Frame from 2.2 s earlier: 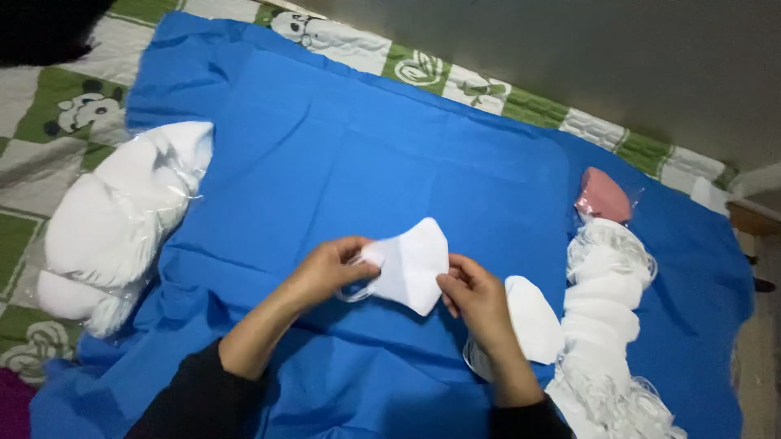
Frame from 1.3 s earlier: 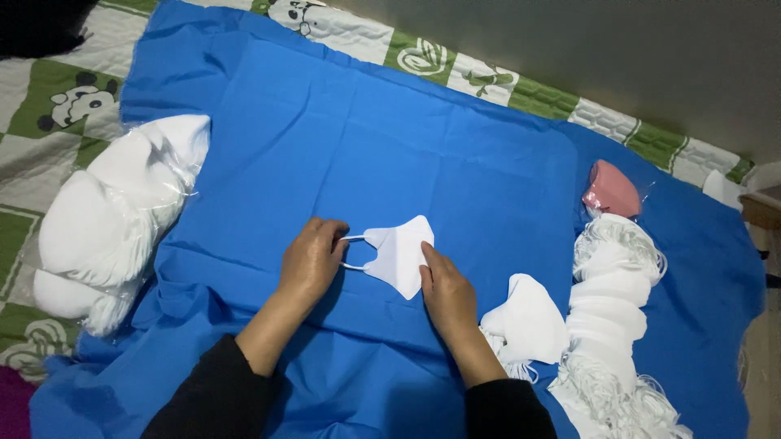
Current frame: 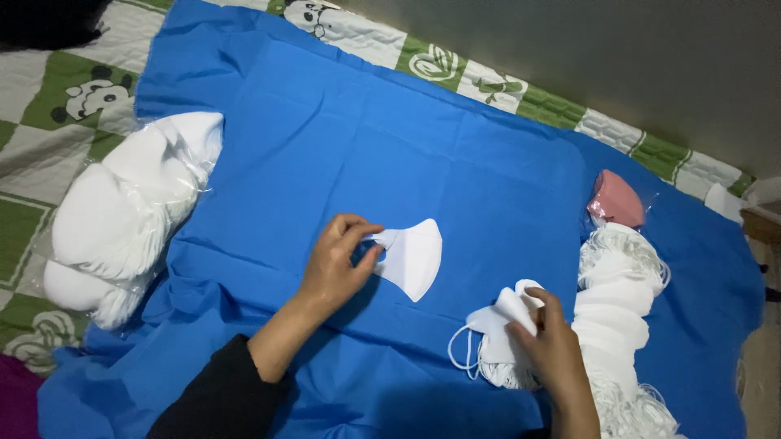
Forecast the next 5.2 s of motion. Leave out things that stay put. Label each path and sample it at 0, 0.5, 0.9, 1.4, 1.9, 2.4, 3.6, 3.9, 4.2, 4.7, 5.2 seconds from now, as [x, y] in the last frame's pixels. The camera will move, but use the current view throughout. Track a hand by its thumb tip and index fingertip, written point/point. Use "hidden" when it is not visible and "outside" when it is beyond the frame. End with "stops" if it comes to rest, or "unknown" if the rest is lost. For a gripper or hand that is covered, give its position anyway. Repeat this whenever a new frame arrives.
white face mask: [505, 317] [422, 268] [411, 256] [409, 255] [410, 256] [418, 249] [418, 249] [418, 249] hidden hidden hidden
white face mask: hidden [533, 322] [533, 322] [533, 322] [533, 322] [533, 322] [485, 339] [438, 293] [423, 261] [413, 258] [411, 257]
left hand: [378, 250]/[379, 229] [376, 256]/[382, 237] [363, 247]/[369, 228] [351, 249]/[358, 234] [351, 251]/[359, 229] [362, 242]/[360, 211] [400, 268]/[404, 234] [400, 287]/[407, 274] [389, 264]/[388, 231] [362, 248]/[368, 230] [356, 253]/[364, 233]
right hand: [511, 330]/[529, 290] [445, 271]/[459, 235] [430, 256]/[433, 234] [429, 254]/[426, 237] [428, 258]/[426, 238] [536, 298]/[555, 272] [498, 347]/[501, 329] [449, 283]/[464, 254] [451, 265]/[455, 243] [439, 263]/[442, 241] [435, 262]/[436, 243]

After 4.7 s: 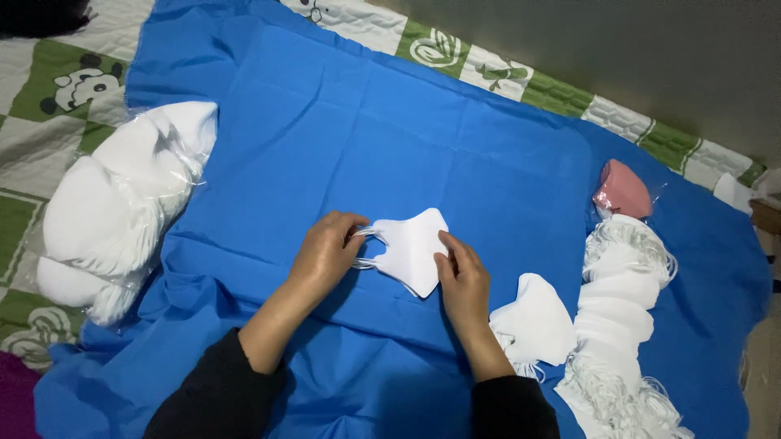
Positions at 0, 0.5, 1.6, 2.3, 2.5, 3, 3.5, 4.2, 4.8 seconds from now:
white face mask: [537, 320] [537, 320] [537, 320] [520, 315] [472, 320] [419, 249] stops
left hand: [360, 241]/[366, 222] [354, 246]/[362, 225] [364, 228]/[360, 204] [376, 236]/[375, 211] [409, 295]/[412, 230] [370, 240]/[369, 219] [360, 240]/[367, 223] [361, 247]/[361, 223] [354, 225]/[357, 211]
right hand: [438, 255]/[441, 233] [434, 254]/[435, 236] [533, 324]/[558, 300] [532, 326]/[541, 302] [498, 324]/[521, 263] [444, 251]/[439, 234] [434, 261]/[435, 237] [436, 263]/[445, 236] [529, 314]/[552, 288]

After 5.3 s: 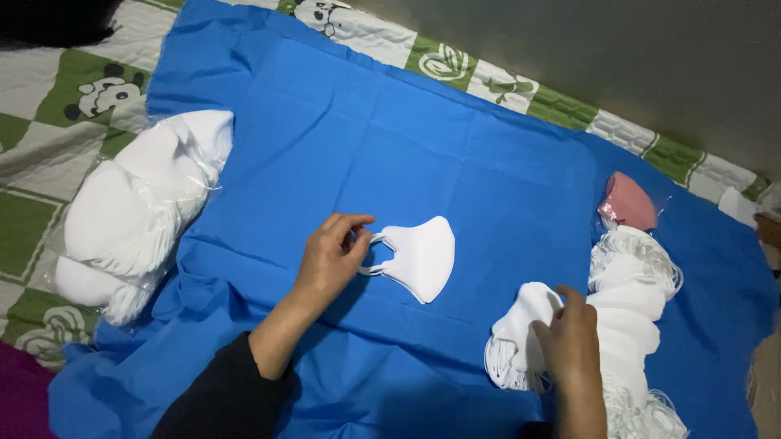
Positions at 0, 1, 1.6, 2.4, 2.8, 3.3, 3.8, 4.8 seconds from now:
white face mask: [527, 317] [420, 255] [420, 259] [425, 254] [425, 254] [425, 254] [425, 254] hidden
white face mask: hidden [534, 322] [534, 322] [534, 322] [534, 322] [535, 305] [462, 317] [429, 258]
left hand: [367, 237]/[371, 219] [375, 252]/[380, 236] [363, 252]/[370, 235] [386, 256]/[390, 248] [381, 245]/[385, 234] [383, 247]/[388, 236] [429, 332]/[435, 282] [363, 260]/[370, 236]
right hand: [537, 328]/[560, 289] [443, 268]/[450, 244] [440, 269]/[443, 247] [532, 323]/[559, 300] [532, 322]/[556, 299] [531, 322]/[560, 296] [493, 301]/[494, 280] [444, 257]/[449, 236]

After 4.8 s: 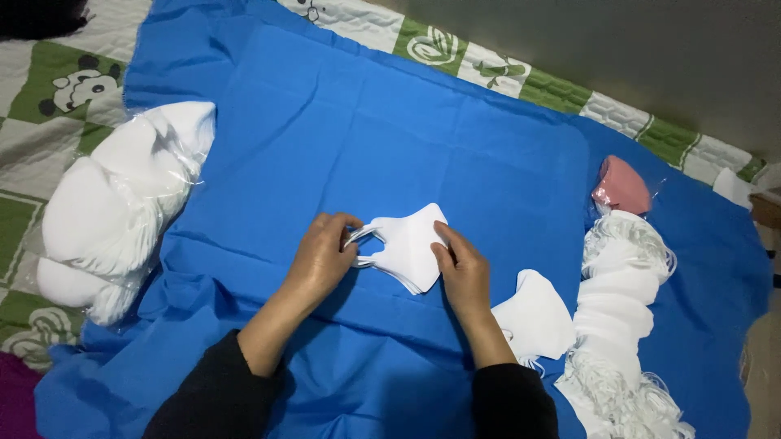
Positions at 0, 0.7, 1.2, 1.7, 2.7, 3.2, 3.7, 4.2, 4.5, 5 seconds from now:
white face mask: [537, 315] [537, 315] [537, 315] [537, 315] [428, 262] [411, 242] [409, 243] [408, 243] [415, 244] [415, 244]
left hand: [351, 251]/[358, 227] [351, 246]/[358, 225] [386, 265]/[391, 258] [393, 274]/[397, 270] [368, 242]/[372, 231] [358, 234]/[362, 220] [357, 233]/[360, 218] [354, 239]/[358, 221] [374, 250]/[372, 224] [406, 299]/[409, 295]
right hand: [433, 246]/[437, 224] [432, 248]/[437, 226] [530, 313]/[550, 294] [524, 312]/[556, 287] [463, 259]/[479, 238] [438, 253]/[443, 230] [433, 255]/[435, 233] [431, 254]/[432, 233] [488, 273]/[503, 249] [531, 309]/[560, 289]

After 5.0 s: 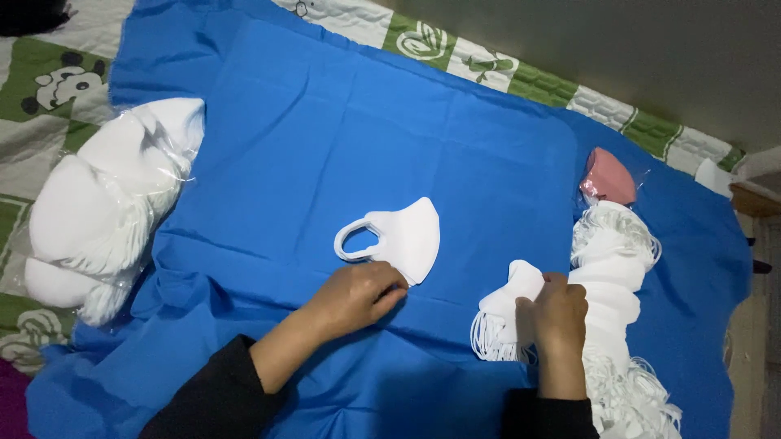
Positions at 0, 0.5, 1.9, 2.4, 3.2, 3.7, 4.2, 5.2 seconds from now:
white face mask: [510, 296] [508, 294] [399, 235] [405, 235] [407, 235] [407, 235] hidden hidden
white face mask: hidden hidden [530, 300] [530, 300] [507, 297] [471, 309] [406, 251] [400, 238]
left hand: [399, 292]/[402, 288] [400, 293]/[404, 287] [344, 234]/[350, 215] [351, 237]/[350, 213] [405, 302]/[407, 294] [427, 322]/[425, 249] [365, 243]/[369, 218] [345, 233]/[353, 216]
right hand: [523, 300]/[551, 280] [520, 302]/[531, 296] [429, 240]/[420, 222] [434, 247]/[432, 224] [516, 295]/[536, 276] [488, 298]/[502, 256] [429, 272]/[434, 240] [429, 246]/[427, 225]

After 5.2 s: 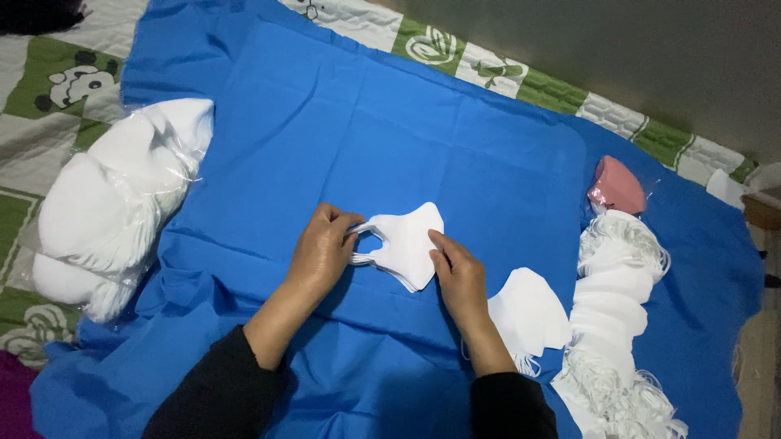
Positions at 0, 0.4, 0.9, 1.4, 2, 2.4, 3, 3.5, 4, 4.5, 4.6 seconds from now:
white face mask: [532, 311] [532, 311] [510, 306] [451, 323] [424, 243] [414, 241] [410, 243] [411, 243] [416, 237] stops
left hand: [352, 239]/[360, 222] [364, 232]/[362, 213] [422, 331]/[416, 324] [431, 361]/[443, 271] [369, 240]/[369, 228] [360, 240]/[367, 234] [353, 236]/[357, 237] [355, 238]/[356, 233] [409, 271]/[417, 258] [406, 273]/[410, 254] [406, 272]/[410, 253]
right hand: [435, 254]/[434, 233] [475, 258]/[483, 232] [517, 314]/[542, 298] [485, 313]/[478, 307] [447, 256]/[453, 230] [438, 254]/[439, 231] [434, 255]/[435, 233] [433, 257]/[436, 235] [436, 267]/[431, 252] [438, 287]/[428, 285] [441, 285]/[429, 281]

